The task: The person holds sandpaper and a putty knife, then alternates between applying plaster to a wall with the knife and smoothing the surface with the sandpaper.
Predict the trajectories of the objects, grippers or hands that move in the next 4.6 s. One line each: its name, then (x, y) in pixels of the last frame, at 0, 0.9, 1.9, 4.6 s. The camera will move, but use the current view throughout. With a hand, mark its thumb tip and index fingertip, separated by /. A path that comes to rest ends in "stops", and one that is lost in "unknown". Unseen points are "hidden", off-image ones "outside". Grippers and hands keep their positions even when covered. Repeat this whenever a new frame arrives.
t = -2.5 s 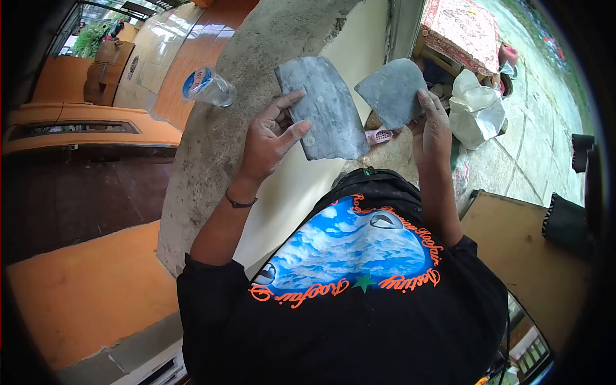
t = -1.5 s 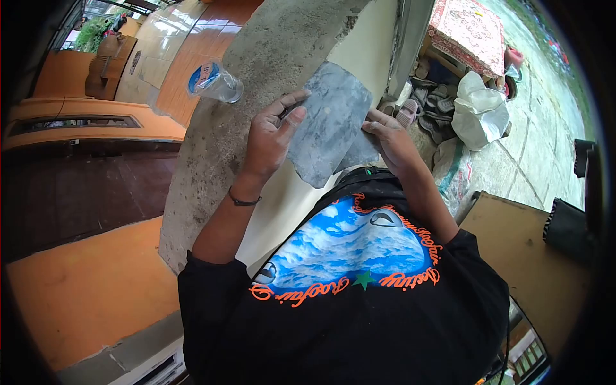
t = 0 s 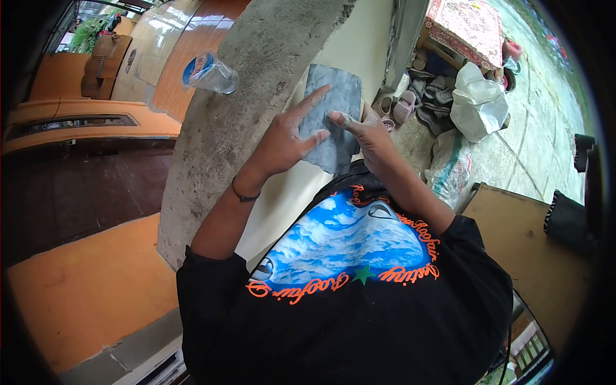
large folded gray sandpaper sheet: (331, 116) (331, 119) (388, 105) (410, 64)
left hand: (328, 134)/(327, 88) (317, 110)/(281, 67) (327, 113)/(313, 107) unknown
right hand: (335, 112)/(337, 100) (345, 126)/(332, 122) (391, 103)/(393, 97) (408, 62)/(401, 67)

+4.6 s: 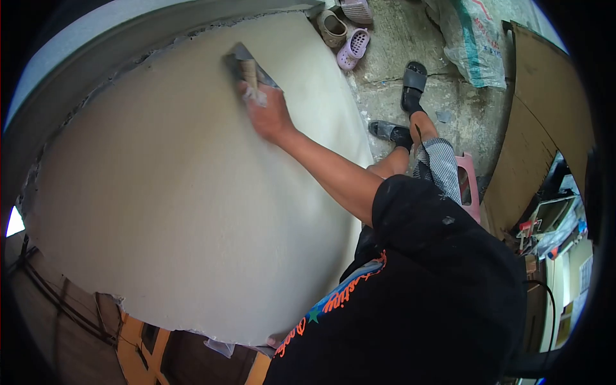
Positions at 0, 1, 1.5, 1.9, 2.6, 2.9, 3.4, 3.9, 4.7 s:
large folded gray sandpaper sheet: (252, 73) (333, 154) (188, 147) (207, 99) (275, 247) (336, 260) (350, 248) (334, 266) (315, 345)
right hand: (244, 88)/(250, 97) (326, 147)/(329, 159) (208, 200)/(183, 174) (192, 105)/(196, 88) (275, 263)/(272, 239) (319, 248)/(311, 244) (336, 231)/(330, 229) (329, 270)/(326, 261) (322, 357)/(314, 347)

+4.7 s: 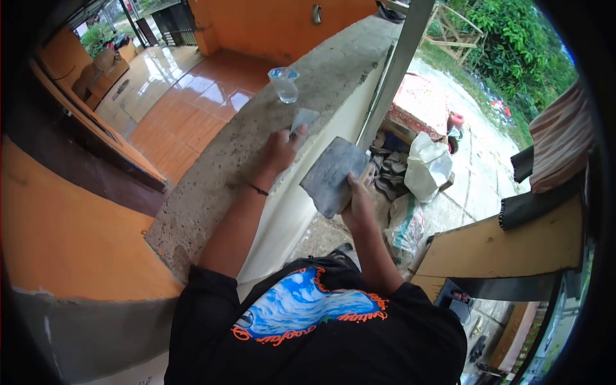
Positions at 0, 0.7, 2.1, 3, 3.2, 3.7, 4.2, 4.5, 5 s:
large folded gray sandpaper sheet: (333, 176) (305, 173) (305, 183) (290, 227) (300, 209) (287, 220) (288, 215) (279, 227) (267, 238)
small rounded gray sandpaper piece: (303, 121) (312, 131) (316, 130) (313, 134) (314, 134) (311, 135) (313, 134) (311, 135) (304, 141)
left hand: (303, 128)/(292, 140) (316, 144)/(316, 129) (316, 143)/(316, 124) stops
right hand: (350, 174)/(346, 166) (305, 171)/(295, 168) (304, 179)/(288, 182) (294, 217)/(285, 219) (300, 200)/(292, 201) (283, 220)/(277, 218) (279, 223)/(280, 220) (269, 236)/(267, 237) (260, 246)/(261, 251)

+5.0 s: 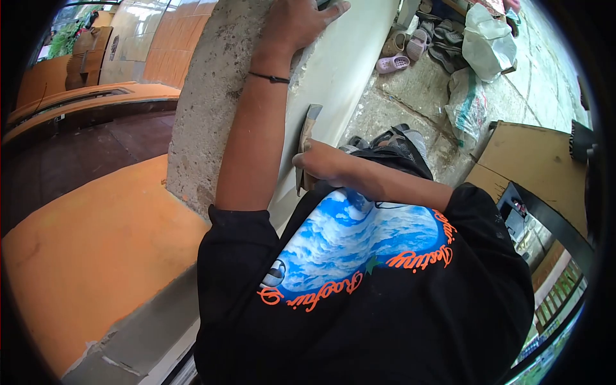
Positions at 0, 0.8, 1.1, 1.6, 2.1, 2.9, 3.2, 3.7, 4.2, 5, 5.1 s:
large folded gray sandpaper sheet: (305, 144) (304, 133) (306, 108) (332, 44) outside outside outside outside outside (338, 30) (341, 18)
small rounded gray sandpaper piece: (325, 4) outside outside outside outside outside outside outside outside outside outside
left hand: (348, 1)/outside outside outside outside outside (322, 5)/outside (324, 4)/outside (342, 3)/outside outside outside outside
right hand: (298, 157)/(301, 162) (293, 157)/(304, 143) (301, 150)/(314, 105) (337, 72)/(345, 26) outside unknown

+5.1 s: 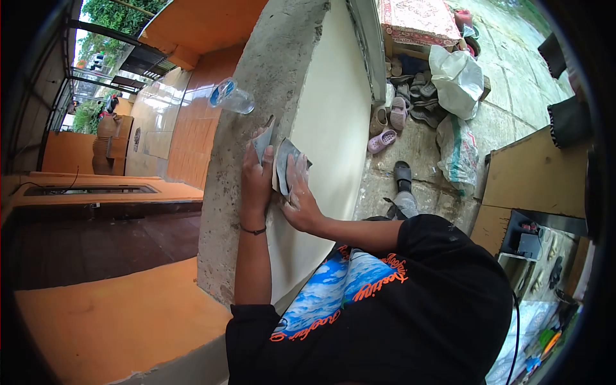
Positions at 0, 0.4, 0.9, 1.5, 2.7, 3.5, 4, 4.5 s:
large folded gray sandpaper sheet: (287, 166) (310, 79) (315, 64) (333, 28) (347, 38) (350, 174) (343, 185) (326, 188)
small rounded gray sandpaper piece: (263, 140) (279, 137) (280, 143) (278, 142) (279, 141) (290, 140) (321, 179) (319, 172)
left hand: (270, 149)/(267, 141) (293, 154)/(281, 127) (291, 157)/(276, 124) (294, 153)/(270, 125) (293, 152)/(270, 122) (299, 146)/(289, 124) (316, 169)/(326, 170) (315, 165)/(322, 164)
right hand: (279, 197)/(294, 157) (298, 99)/(310, 70) (308, 77)/(307, 52) (328, 26)/(331, 25) (342, 41)/(338, 51) (350, 162)/(351, 169) (355, 153)/(336, 151) (340, 175)/(346, 158)

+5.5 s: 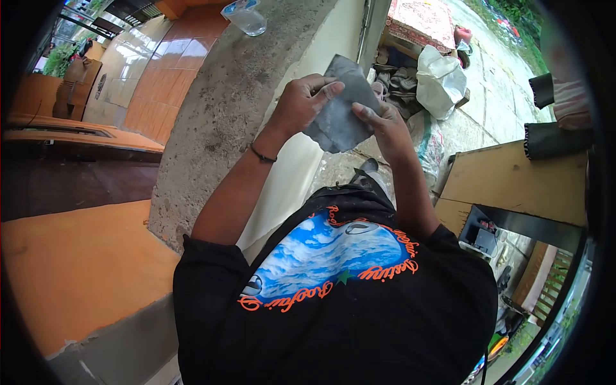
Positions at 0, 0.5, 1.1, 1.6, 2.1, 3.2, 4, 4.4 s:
large folded gray sandpaper sheet: (337, 114) (300, 35) (351, 43) (359, 36) (361, 36) (353, 34) (359, 76) (346, 100)
small rounded gray sandpaper piece: (348, 100) (363, 73) (374, 38) (373, 41) (374, 43) (376, 37) (425, 179) (405, 117)
left hand: (340, 90)/(333, 86) (306, 59)/(313, 33) (348, 54)/(350, 28) (362, 50)/(361, 28) (364, 52)/(364, 28) (360, 52)/(360, 26) (334, 51)/(346, 56) (349, 80)/(355, 90)
right hand: (363, 102)/(353, 101) (362, 73)/(361, 71) (366, 37)/(360, 42) (375, 37)/(370, 43) (376, 39)/(370, 49) (376, 33)/(369, 41) (433, 173)/(430, 176) (427, 120)/(413, 112)

